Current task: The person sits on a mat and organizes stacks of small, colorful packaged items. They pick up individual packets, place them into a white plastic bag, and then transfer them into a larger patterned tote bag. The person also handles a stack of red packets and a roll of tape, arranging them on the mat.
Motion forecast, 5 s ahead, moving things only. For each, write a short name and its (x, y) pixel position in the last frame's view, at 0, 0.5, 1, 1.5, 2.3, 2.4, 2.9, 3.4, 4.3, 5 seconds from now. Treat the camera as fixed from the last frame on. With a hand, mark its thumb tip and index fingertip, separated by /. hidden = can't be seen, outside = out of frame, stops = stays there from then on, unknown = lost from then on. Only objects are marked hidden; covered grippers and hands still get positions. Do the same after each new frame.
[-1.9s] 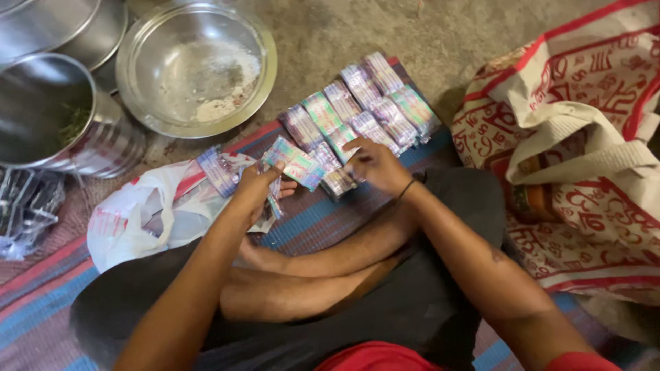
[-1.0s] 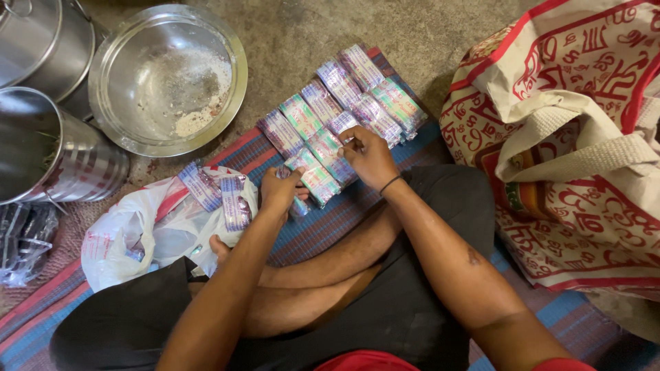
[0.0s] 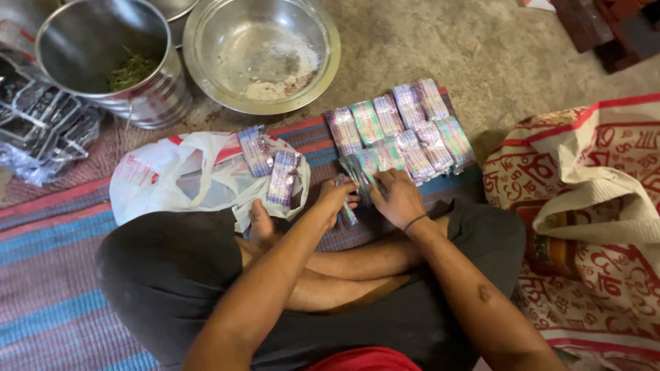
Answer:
green and pink packet: (359, 171) (355, 172) (357, 172) (356, 178) (344, 177) (341, 176) (342, 175) (348, 177) (351, 179) (360, 181)
left hand: (356, 184)/(355, 183) (359, 185)/(354, 186) (351, 181)/(350, 182) (360, 186)/(323, 171) (345, 186)/(331, 178) (341, 185)/(330, 181) (343, 185)/(322, 173) (350, 184)/(323, 169) (354, 180)/(335, 175) (364, 211)/(343, 162)
right hand: (372, 187)/(376, 176) (369, 188)/(375, 175) (362, 197)/(369, 179) (374, 179)/(390, 161) (379, 178)/(391, 171) (382, 179)/(393, 163) (383, 178)/(394, 160) (369, 184)/(387, 167) (380, 177)/(388, 163) (388, 208)/(379, 166)

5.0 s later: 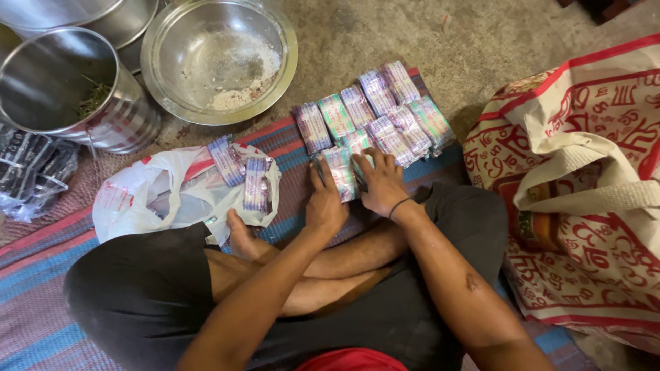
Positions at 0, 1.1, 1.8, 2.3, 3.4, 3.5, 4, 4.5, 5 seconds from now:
stack of green and pink packets: (358, 145) (359, 163) stops
purple striped packet: (226, 161) (226, 161) (298, 167) (314, 130) stops
purple striped packet: hidden hidden (215, 175) (221, 156) (318, 113) (339, 109) (335, 114) stops
purple striped packet: (257, 184) (257, 184) (257, 184) (257, 184) (257, 184) (257, 184) (253, 185) (251, 156) (354, 100)
left hand: (345, 202)/(318, 157) (308, 169)/(312, 164) (281, 145)/(281, 134) (234, 167)/(210, 153) (271, 143)/(268, 140) (272, 145)/(270, 143) (252, 157)/(239, 151) (250, 148)/(242, 145) (263, 142)/(252, 130)
right hand: (368, 196)/(354, 156) (360, 189)/(347, 155) (306, 173)/(312, 162) (325, 125)/(326, 119) (330, 121)/(327, 105) (347, 109)/(348, 90) (344, 121)/(349, 104) (293, 138)/(297, 127) (364, 104)/(361, 91)

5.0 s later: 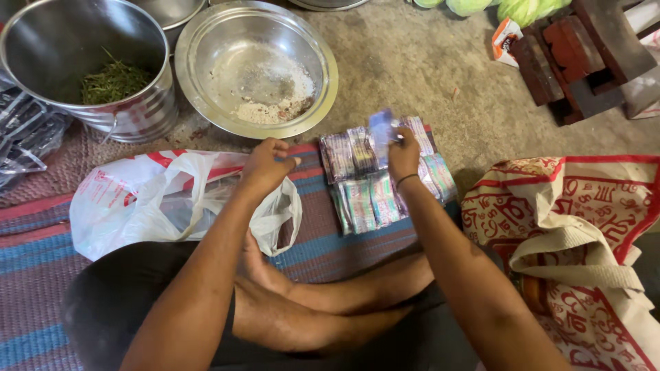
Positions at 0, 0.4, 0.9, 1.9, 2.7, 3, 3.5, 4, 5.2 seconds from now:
white plastic bag with red print: (170, 202) (170, 202) (170, 202) (182, 200) (206, 185) (222, 183) (249, 188) (245, 188) (226, 198)
left hand: (297, 161)/(286, 146) (297, 163)/(284, 149) (291, 161)/(279, 152) (134, 229)/(124, 212) (177, 227)/(173, 183) (177, 220)/(174, 177) (210, 234)/(216, 210) (271, 212)/(264, 165) (272, 183)/(271, 144)
right hand: (391, 142)/(391, 129) (399, 141)/(402, 129) (398, 149)/(402, 139) (250, 225)/(242, 194) (228, 238)/(227, 199) (253, 231)/(248, 215) (326, 214)/(315, 201) (277, 217)/(279, 183) (296, 216)/(297, 189)

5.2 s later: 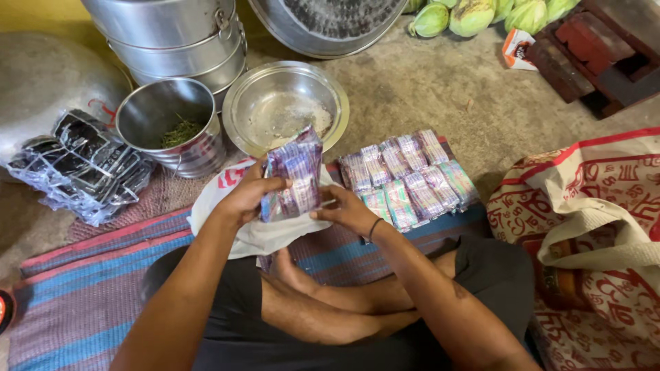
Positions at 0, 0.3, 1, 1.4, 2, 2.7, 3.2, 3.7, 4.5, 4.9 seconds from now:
purple striped packet: (302, 173) (327, 171) (448, 137) (431, 138) stops
purple striped packet: hidden hidden (344, 161) (354, 153) (347, 150) (415, 135) (407, 133) stops
purple striped packet: hidden hidden (323, 154) (327, 150) (322, 149) (326, 148) (327, 146) (370, 128) (392, 145) (391, 144)
purple striped packet: hidden hidden (356, 104) (366, 94) (357, 87) (344, 77) (335, 75) (296, 87) (324, 88) (332, 114)
green and blue packet: (270, 201) (279, 198) (311, 190) (315, 185) (317, 185) (319, 182) (319, 180) (321, 170) (326, 175) (325, 184)
left hand: (290, 184)/(291, 156) (302, 174)/(308, 152) (326, 169)/(319, 157) (329, 161)/(322, 154) (328, 158)/(324, 149) (332, 156)/(332, 148) (331, 152)/(334, 150) (323, 146)/(325, 141) (332, 155)/(338, 150) (330, 164)/(337, 152)
right hand: (316, 216)/(317, 195) (363, 166)/(351, 166) (453, 145)/(459, 134) (443, 144)/(443, 136) (346, 164)/(352, 166) (430, 141)/(429, 131) (366, 146)/(363, 146) (382, 138)/(383, 134) (383, 136)/(387, 128) (369, 131)/(370, 124)

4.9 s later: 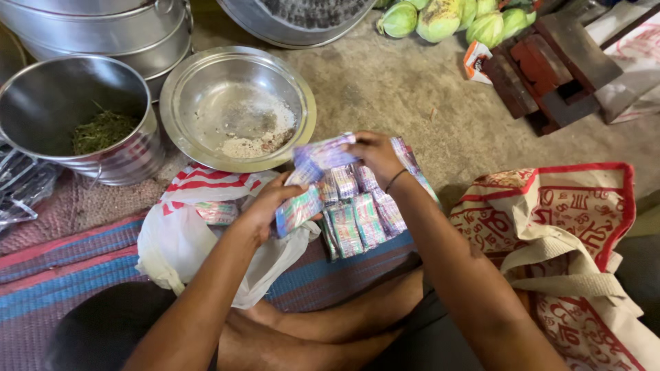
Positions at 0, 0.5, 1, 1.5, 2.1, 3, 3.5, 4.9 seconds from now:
white plastic bag with red print: (214, 232) (214, 232) (214, 232) (214, 232) (214, 232) (214, 232) (214, 232) (233, 233)
purple striped packet: (328, 154) (349, 172) stops
purple striped packet: (302, 176) (294, 171) (303, 172) (337, 141) (326, 180) (310, 190) hidden hidden
green and blue packet: (298, 210) (295, 208) (299, 209) (287, 198) (289, 203) (322, 170) (325, 174) (332, 182)
left hand: (304, 189)/(311, 174) (298, 183)/(300, 168) (305, 187)/(311, 177) (287, 182)/(282, 170) (291, 191)/(284, 168) (290, 184)/(275, 163) (295, 187)/(284, 169) (229, 243)/(213, 221)
right hand: (344, 149)/(344, 141) (353, 184)/(356, 169) (336, 167)/(332, 159) (354, 161)/(361, 143) (338, 192)/(337, 187) (324, 178)/(332, 176) (322, 189)/(327, 180) (275, 271)/(264, 250)

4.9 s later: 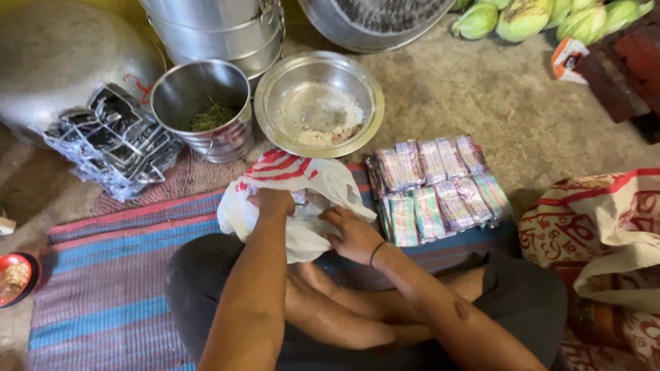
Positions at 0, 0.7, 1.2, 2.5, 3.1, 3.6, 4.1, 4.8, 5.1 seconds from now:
white plastic bag with red print: (297, 201) (306, 207) (307, 220) (238, 193) stops
bunch of colorful packets: (299, 198) (304, 191) (308, 183) (274, 128) (328, 152) (338, 151) (342, 150) (342, 148) (338, 146)
green and pink packet: hidden hidden hidden (293, 125) (393, 162) (417, 154) (408, 151) stops
green and pink packet: hidden hidden hidden hidden (335, 162) (347, 160) (349, 159) (363, 169) (374, 168)
left hand: (292, 215)/(280, 196) (300, 199)/(296, 197) (305, 210)/(312, 168) (290, 152)/(287, 136) (341, 166)/(340, 161) (350, 159)/(355, 156) (353, 157)/(357, 156) (360, 165)/(358, 154) (356, 160)/(355, 153)
right hand: (329, 237)/(321, 217) (347, 229)/(348, 198) (351, 199)/(350, 193) (324, 179)/(319, 183) (393, 166)/(391, 162) (417, 170)/(425, 156) (410, 172)/(417, 155) (366, 164)/(360, 166) (379, 167)/(381, 167)

